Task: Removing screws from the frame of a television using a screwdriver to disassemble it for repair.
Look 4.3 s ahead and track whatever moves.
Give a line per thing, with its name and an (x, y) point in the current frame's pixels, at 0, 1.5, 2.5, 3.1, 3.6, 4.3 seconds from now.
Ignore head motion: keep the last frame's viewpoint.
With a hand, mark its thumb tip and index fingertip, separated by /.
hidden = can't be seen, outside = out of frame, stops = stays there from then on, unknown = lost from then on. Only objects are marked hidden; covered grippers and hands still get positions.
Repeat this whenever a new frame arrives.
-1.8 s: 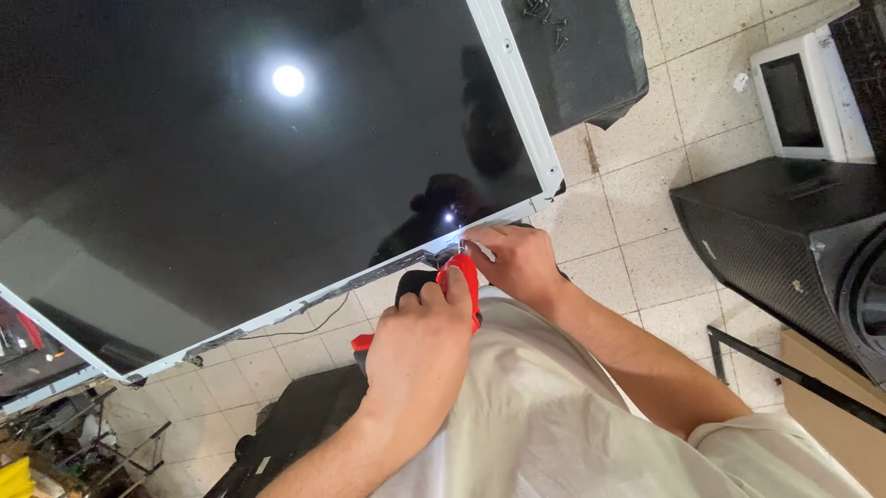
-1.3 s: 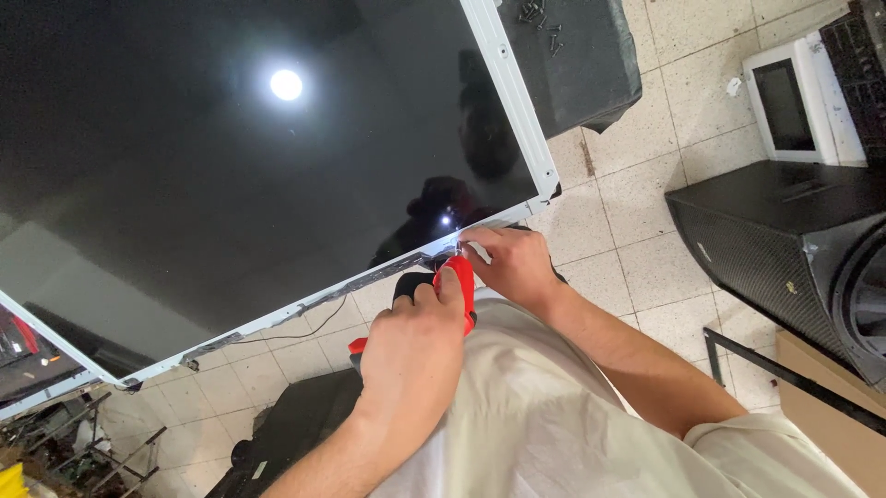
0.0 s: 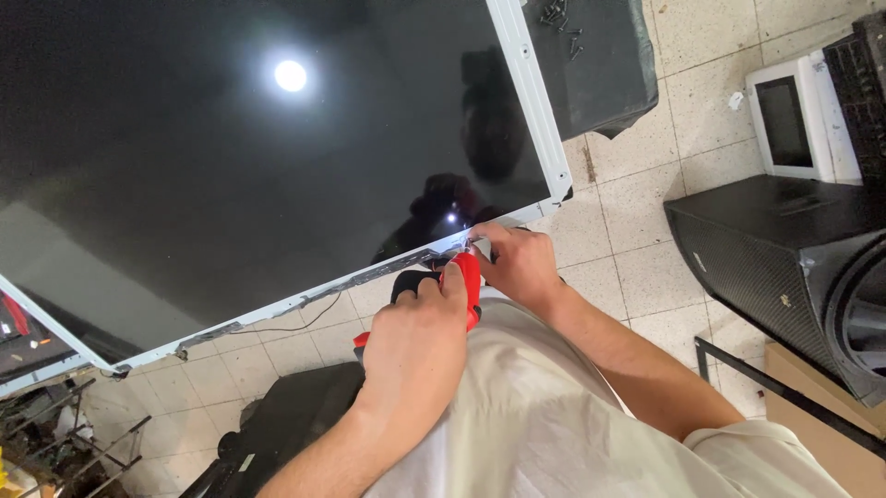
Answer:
red cordless screwdriver: (460, 279) (185, 420) outside (1, 301) stops
black adhesive tape strips: (392, 266) (392, 266) (392, 266) (392, 266) (392, 266) (465, 221)
left hand: (431, 330)/(445, 270) (163, 455)/(141, 427) outside (47, 344)/(40, 340) (330, 320)/(325, 312) (434, 263)/(435, 284)
right hand: (475, 247)/(472, 236) (12, 321)/(57, 325) outside (281, 256)/(294, 273) (457, 248)/(472, 239) (463, 235)/(481, 233)

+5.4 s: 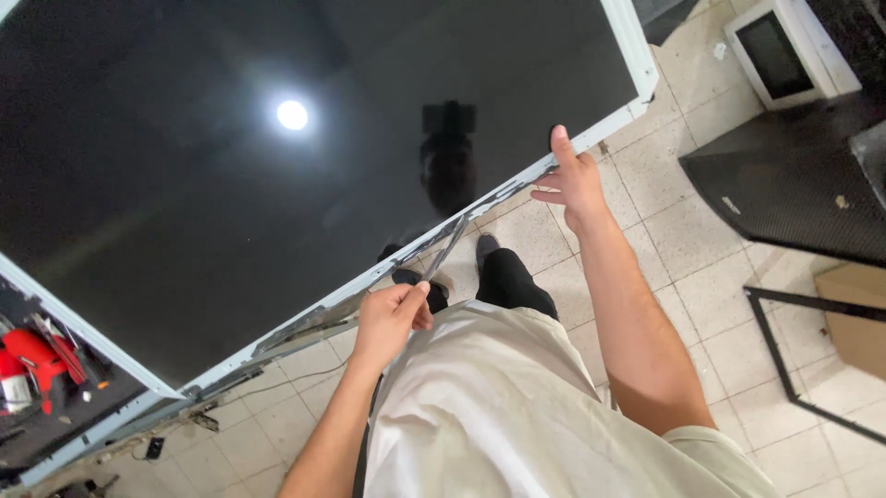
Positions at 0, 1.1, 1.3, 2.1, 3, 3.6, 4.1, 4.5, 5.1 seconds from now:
black adhesive tape strips: (446, 249) outside hidden hidden (408, 287) (402, 291) (329, 339) (314, 319) (277, 358)
left hand: (426, 289)/(433, 318) outside (316, 367)/(315, 372) (391, 267)/(408, 284) (395, 264)/(416, 275) (390, 264)/(413, 281) (339, 325)/(329, 330) (330, 311)/(315, 316) (282, 341)/(267, 341)
right hand: (560, 128)/(552, 157) (570, 142)/(570, 142) (467, 247)/(497, 232) (438, 240)/(458, 224) (453, 226)/(464, 229) (462, 225)/(471, 221) (439, 276)/(446, 276) (393, 312)/(390, 307) (357, 321)/(362, 316)

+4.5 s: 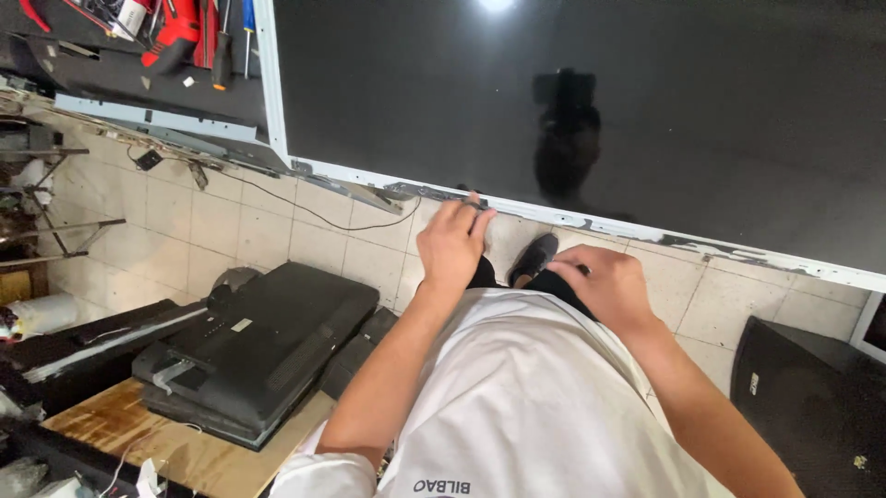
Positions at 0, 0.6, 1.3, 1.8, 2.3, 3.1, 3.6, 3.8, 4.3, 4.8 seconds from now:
black adhesive tape strips: (473, 206) (412, 208) (433, 193) hidden hidden hidden (374, 202) (380, 215) (388, 219) hidden
left hand: (495, 212)/(475, 204) (427, 198)/(417, 187) (438, 199)/(434, 195) (434, 196)/(432, 195) (441, 225)/(435, 219) (434, 200)/(430, 206) (366, 180)/(355, 193) (371, 179)/(378, 202) (396, 182)/(396, 214) (389, 177)/(391, 216)
right hand: (552, 262)/(554, 257) (518, 243)/(523, 242) (503, 236)/(511, 237) (505, 234)/(510, 235) (506, 234)/(511, 234) (503, 233)/(510, 234) (512, 231)/(505, 232) (484, 232)/(475, 235) (433, 200)/(430, 191) (431, 201)/(432, 197)

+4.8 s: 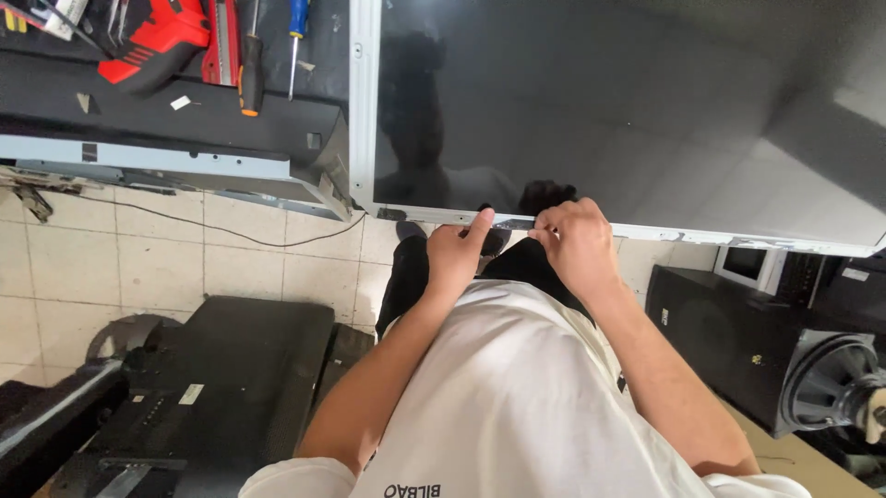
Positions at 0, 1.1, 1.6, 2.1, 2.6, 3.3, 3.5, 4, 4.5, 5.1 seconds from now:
black adhesive tape strips: hidden hidden hidden (497, 239) (512, 281) (511, 280) (545, 286) (613, 300) (495, 270) (377, 240)
left hand: (490, 213)/(478, 251) (486, 211)/(472, 258) (489, 216)/(483, 252) (495, 211)/(503, 237) (515, 271)/(518, 273) (516, 300)/(513, 275) (543, 313)/(540, 293) (551, 291)/(554, 297) (488, 266)/(506, 299) (396, 221)/(391, 223)
right hand: (536, 233)/(541, 230) (584, 253)/(605, 236) (578, 237)/(609, 265) (482, 322)/(517, 333) (478, 292)/(499, 217) (503, 261)/(487, 265) (544, 255)/(542, 270) (651, 239)/(636, 267) (520, 322)/(522, 246) (505, 234)/(507, 233)

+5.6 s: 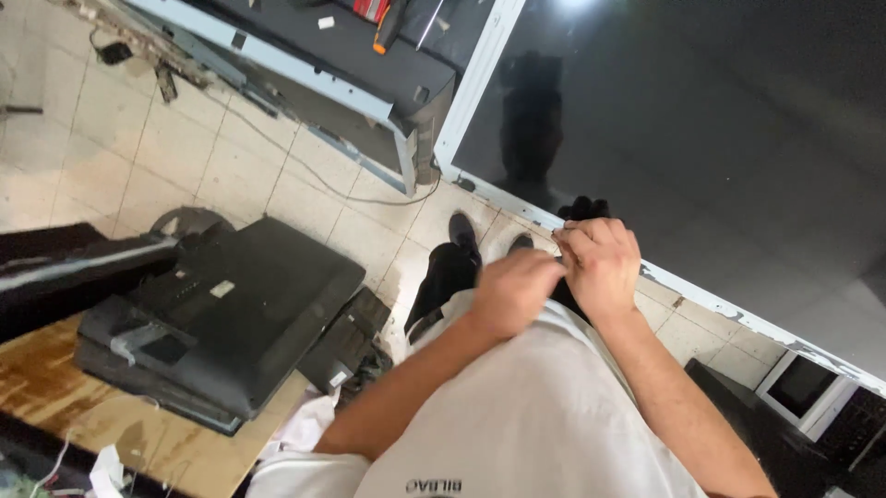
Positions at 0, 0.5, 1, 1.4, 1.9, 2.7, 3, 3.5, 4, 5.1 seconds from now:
left hand: (560, 275)/(560, 277) (469, 196)/(460, 169) (475, 190)/(467, 189) (461, 185)/(458, 189) (486, 186)/(455, 186) (464, 186)/(446, 203) (460, 190)/(463, 205) (480, 180)/(458, 211) (318, 180)/(300, 201) (534, 215)/(517, 244)
right hand: (562, 236)/(562, 240) (555, 235)/(559, 235) (554, 233)/(559, 235) (555, 236)/(559, 235) (557, 234)/(560, 234) (557, 237)/(561, 233) (556, 237)/(559, 234) (556, 237)/(560, 237) (555, 238)/(560, 236) (601, 273)/(610, 273)

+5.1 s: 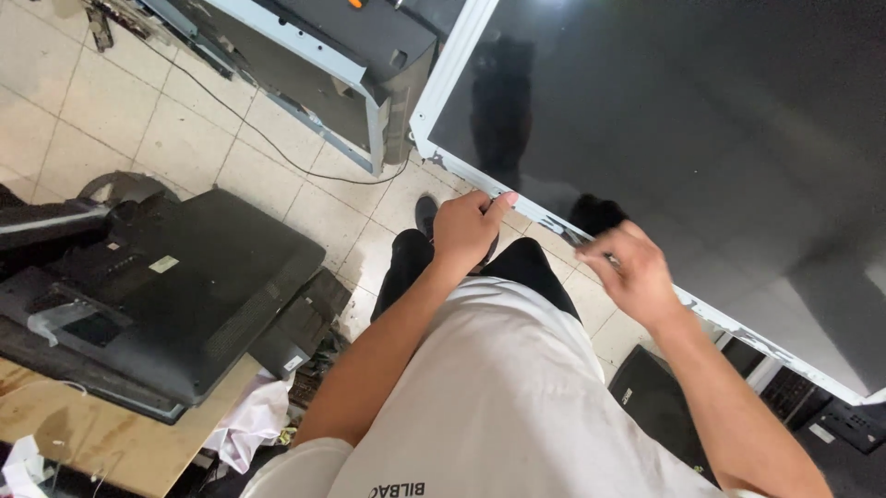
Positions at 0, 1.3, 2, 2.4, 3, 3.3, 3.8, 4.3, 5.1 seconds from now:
black adhesive tape strips: hidden (572, 318) (428, 303) (242, 264) outside outside outside outside hidden
left hand: (511, 195)/(492, 225) (539, 306)/(539, 328) (423, 244)/(440, 273) (244, 246)/(263, 292) outside outside outside outside outside
right hand: (575, 257)/(584, 257) (564, 333)/(576, 301) (433, 304)/(436, 288) (265, 320)/(277, 314) outside outside outside outside outside

